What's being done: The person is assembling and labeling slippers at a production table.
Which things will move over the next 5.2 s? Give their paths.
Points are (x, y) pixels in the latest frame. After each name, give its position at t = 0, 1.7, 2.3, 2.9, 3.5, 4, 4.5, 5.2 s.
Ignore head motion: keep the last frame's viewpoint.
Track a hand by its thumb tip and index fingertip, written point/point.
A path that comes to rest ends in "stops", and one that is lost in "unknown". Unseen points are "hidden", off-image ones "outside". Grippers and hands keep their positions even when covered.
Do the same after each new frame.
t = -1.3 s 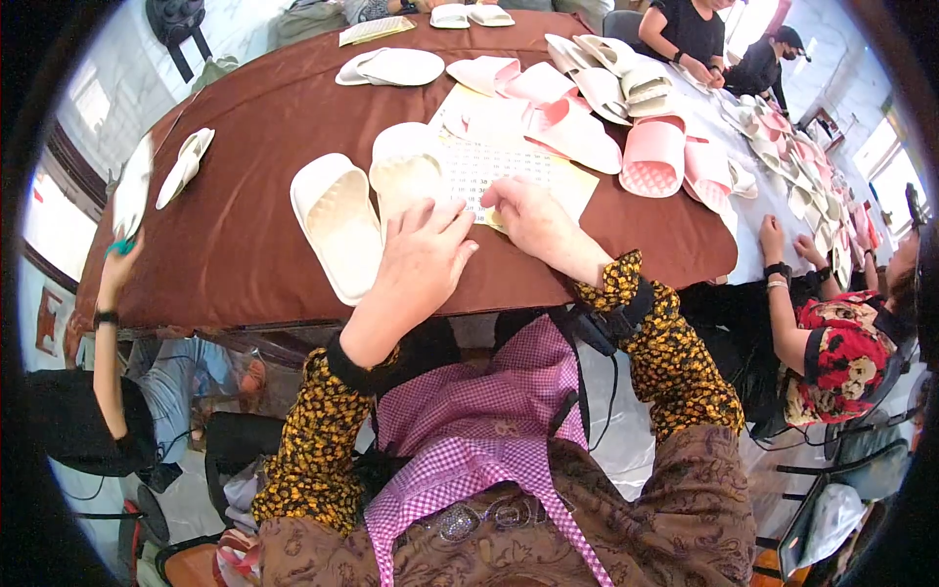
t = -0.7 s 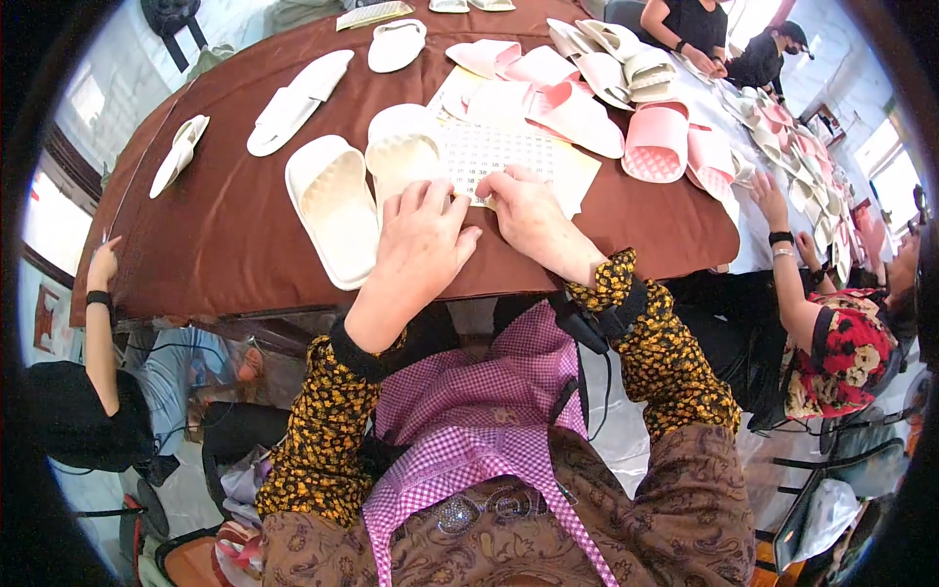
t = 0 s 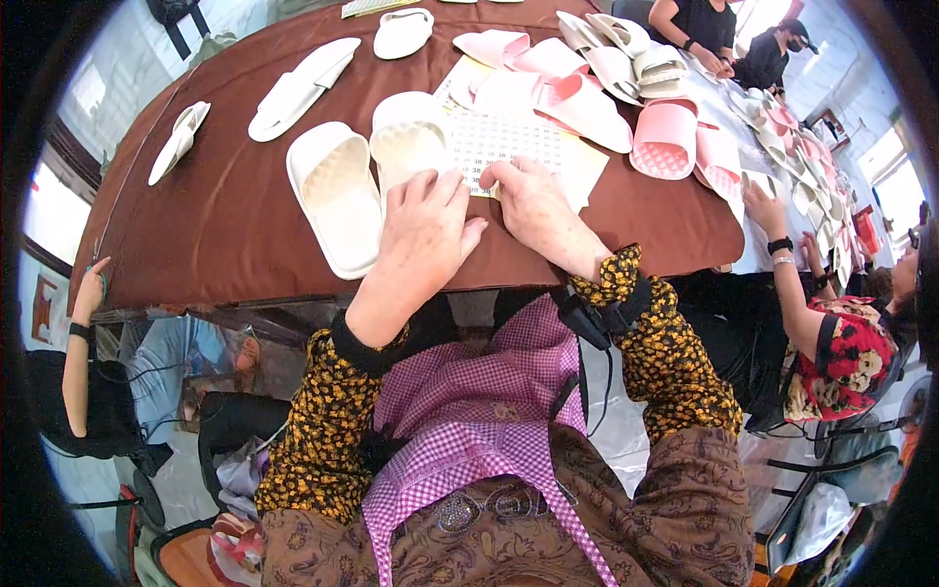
white slipper: (335, 198) (335, 198) (335, 198) (335, 198) (335, 198) (335, 198) (342, 202) (368, 218)
white slipper: (412, 147) (412, 147) (412, 147) (412, 147) (412, 147) (412, 147) (416, 179) (442, 164)
small size sticker: hidden (502, 178) (438, 178) (437, 179) hidden hidden (439, 195) hidden
left hand: (477, 226)/(464, 191) (455, 213)/(446, 182) (411, 214)/(412, 189) (408, 212)/(427, 182) (409, 215)/(422, 193) (373, 210)/(380, 189) (311, 191)/(302, 149) (323, 252)/(293, 219)
right hand: (504, 188)/(489, 184) (512, 174)/(501, 171) (443, 168)/(439, 170) (444, 170)/(438, 168) (456, 201)/(448, 184) (480, 135)/(459, 137) (408, 118)/(417, 102) (504, 113)/(518, 122)

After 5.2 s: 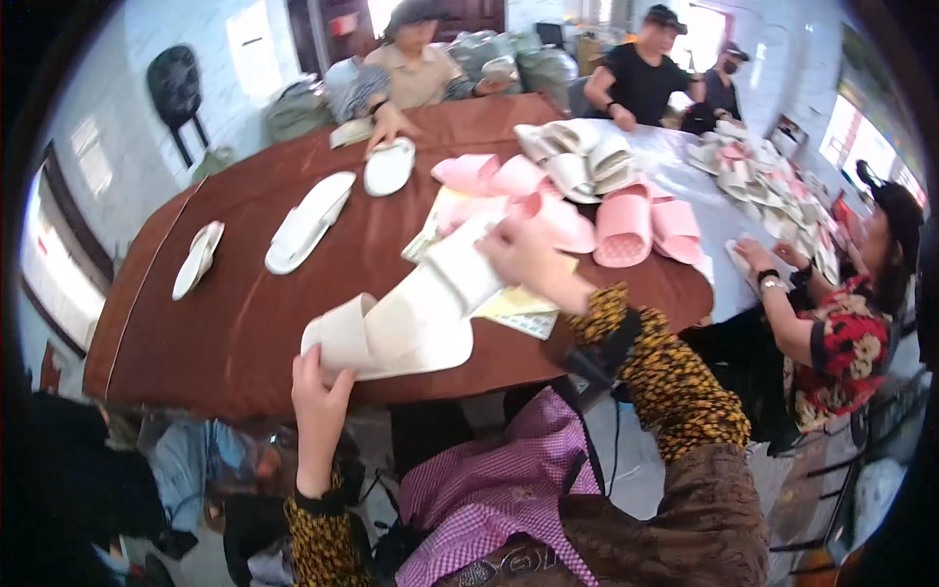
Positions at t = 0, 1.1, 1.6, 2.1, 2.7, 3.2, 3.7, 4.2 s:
white slipper: (381, 340) (376, 347) (499, 165) (600, 200) (606, 221) stops
white slipper: (437, 291) (426, 337) (559, 187) (633, 227) (624, 260) stops
left hand: (347, 371)/(317, 343) (347, 380)/(325, 364) (354, 367)/(326, 329) (377, 376)/(365, 343) (298, 448)/(302, 440) (357, 517)/(358, 507) (357, 520)/(358, 511) (341, 525)/(343, 517)
right hand: (481, 241)/(495, 245) (461, 325)/(466, 334) (618, 208)/(603, 202) (670, 269)/(656, 264) (588, 521)/(586, 506) (594, 547)/(583, 541) (624, 561)/(613, 566) (602, 531)/(611, 527)

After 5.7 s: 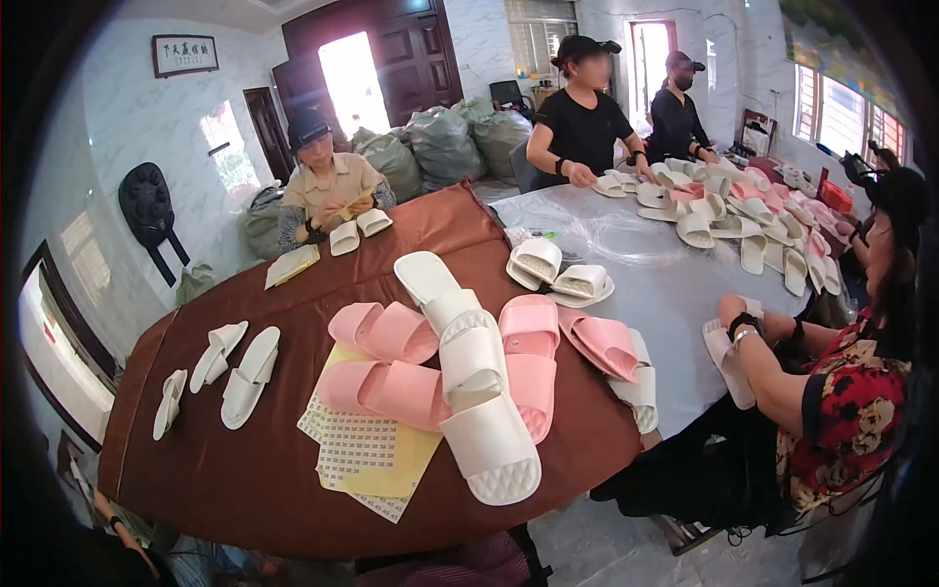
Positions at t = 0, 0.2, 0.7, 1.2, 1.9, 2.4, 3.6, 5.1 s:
white slipper: (245, 389) (245, 389) (245, 389) (245, 389) (245, 389) (254, 388) (249, 481) (256, 477)
white slipper: (257, 364) (257, 364) (257, 364) (257, 364) (257, 364) (257, 364) (320, 438) (285, 453)
left hand: (277, 580)/(285, 577) (270, 579)/(279, 577) (278, 567)/(282, 568) (321, 585)/(325, 584) (220, 458)/(222, 446) (266, 406)/(236, 372) (244, 514)/(261, 453) (245, 500)/(226, 469)
right hand: (592, 565)/(596, 560) (589, 559)/(591, 555) (555, 565)/(559, 561) outside/(500, 585) (442, 474)/(427, 454) (429, 430)/(426, 412) (286, 398)/(280, 388) (333, 420)/(330, 422)

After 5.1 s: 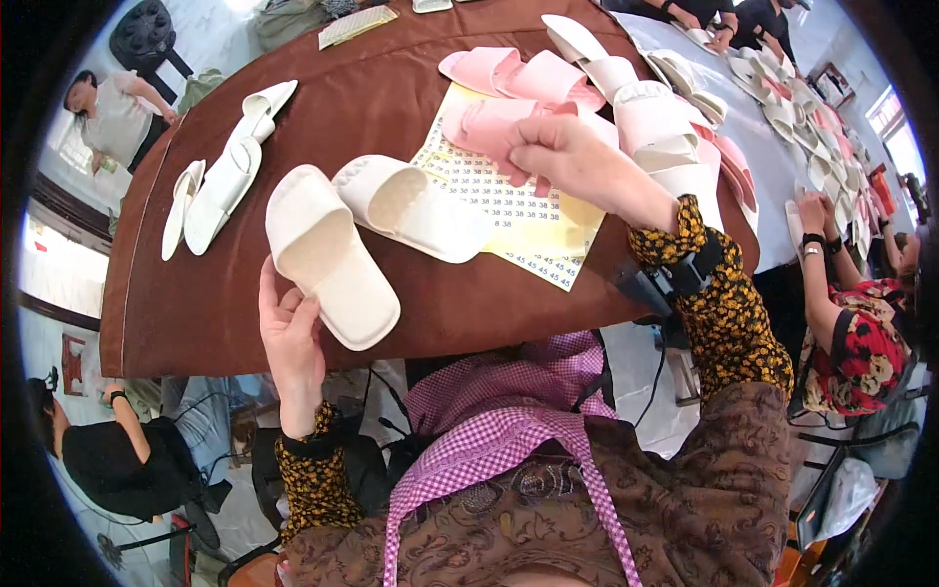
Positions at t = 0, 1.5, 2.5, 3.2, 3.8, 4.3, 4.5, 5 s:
small size sticker: hidden hidden hidden hidden (504, 219) (440, 220) stops
left hand: (316, 295)/(282, 256) (458, 292)/(457, 246) unknown
right hand: (511, 153)/(493, 159) (502, 243)/(491, 228) (508, 239)/(494, 230) (510, 237)/(496, 228) (522, 213)/(506, 210) (449, 205)/(440, 208) (446, 209)/(435, 211) (471, 224)/(437, 212)

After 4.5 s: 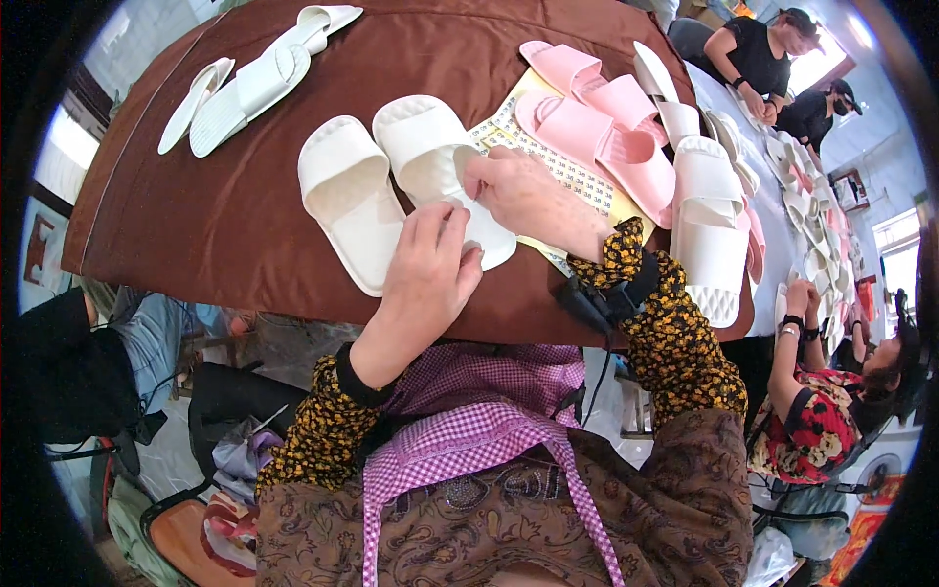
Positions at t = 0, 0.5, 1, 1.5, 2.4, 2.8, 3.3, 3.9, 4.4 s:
white slipper: (352, 203) (352, 203) (352, 203) (352, 203) (359, 203) (333, 213) (375, 174) (386, 132) (411, 88)
white slipper: (440, 176) (440, 176) (440, 176) (440, 176) (440, 176) (467, 175) (497, 140) (509, 135) (540, 119)
small size sticker: (472, 198) (472, 201) (474, 198) (476, 195) (474, 213) (473, 221) hidden hidden hidden
left hand: (470, 251)/(466, 215) (472, 247)/(468, 206) (471, 244)/(465, 208) (466, 246)/(462, 211) (311, 196)/(309, 150) (293, 229)/(268, 182) (343, 198)/(305, 155) (369, 167)/(328, 127) (413, 137)/(372, 84)
right hand: (491, 189)/(478, 187) (512, 212)/(481, 189) (503, 222)/(478, 197) (519, 212)/(486, 195) (458, 108)/(439, 80) (435, 135)/(442, 112) (542, 93)/(553, 104) (550, 125)/(543, 136) (565, 124)/(544, 122)

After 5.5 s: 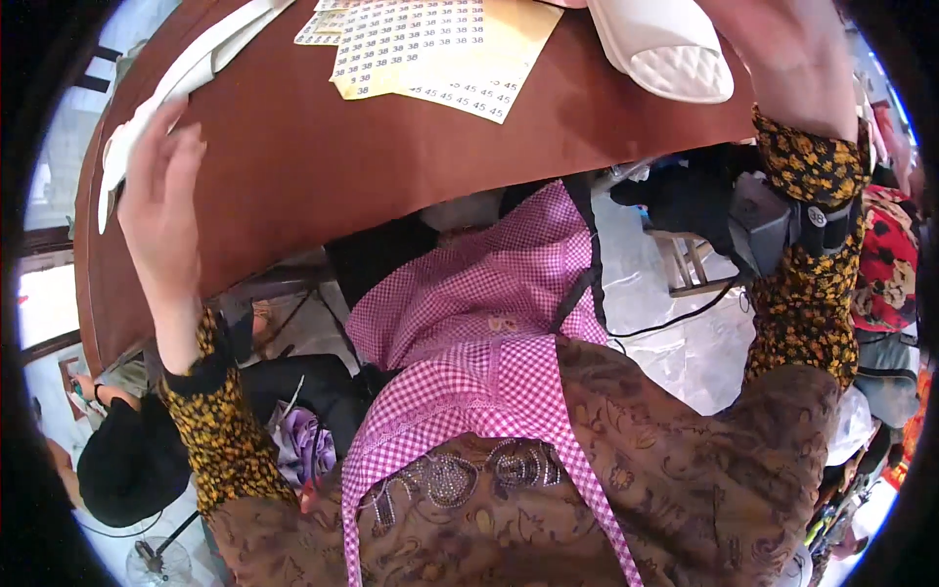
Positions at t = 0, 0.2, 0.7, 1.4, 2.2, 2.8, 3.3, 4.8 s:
white slipper: (205, 51) (205, 51) (205, 51) (205, 51) (205, 51) (203, 61) (189, 72) (232, 141)
left hand: (184, 138)/(179, 101) (197, 200)/(192, 174) (206, 222)/(210, 208) (123, 152)/(135, 98) (271, 30)/(262, 2) (176, 105)/(179, 108) (166, 94)/(172, 93) (299, 21)/(305, 5)

